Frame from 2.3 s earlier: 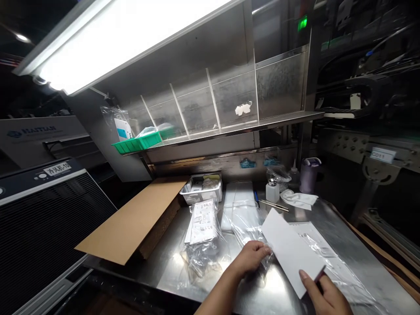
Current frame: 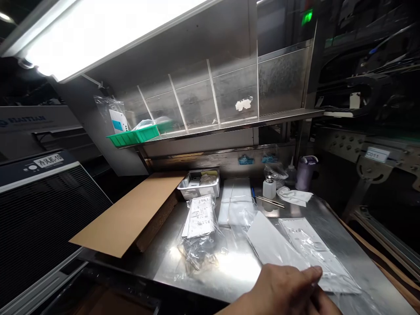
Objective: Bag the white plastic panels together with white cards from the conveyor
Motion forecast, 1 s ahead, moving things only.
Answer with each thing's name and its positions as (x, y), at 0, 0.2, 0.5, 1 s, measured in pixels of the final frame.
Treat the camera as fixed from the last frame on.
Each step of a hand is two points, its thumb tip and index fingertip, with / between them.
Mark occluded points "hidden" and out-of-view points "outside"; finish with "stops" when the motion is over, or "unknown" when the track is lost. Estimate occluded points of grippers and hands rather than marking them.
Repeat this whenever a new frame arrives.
clear plastic bag: (282, 249) (269, 245) (243, 237) (207, 225)

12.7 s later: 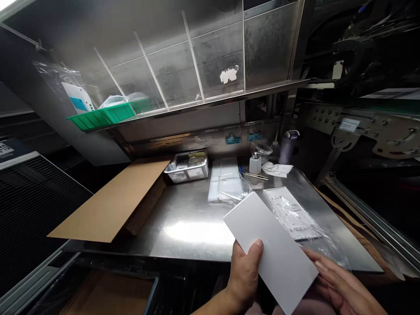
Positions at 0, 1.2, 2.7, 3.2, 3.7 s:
white plastic panel: (270, 249) (267, 256) hidden (261, 221) (261, 220)
left hand: (257, 239)/(259, 229) (257, 245)/(264, 242) (233, 223)/(243, 216) (248, 255)/(246, 234) (250, 264)/(245, 234)
right hand: (313, 258)/(299, 245) (286, 250)/(276, 235) unknown

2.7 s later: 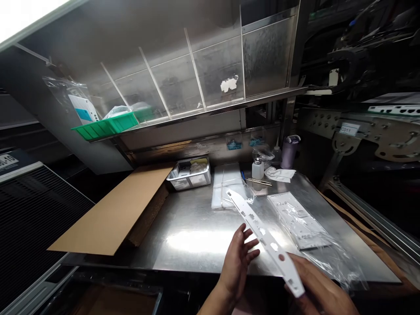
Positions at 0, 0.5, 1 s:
left hand: (240, 232)/(249, 225) (258, 266)/(254, 243) (260, 277)/(253, 243)

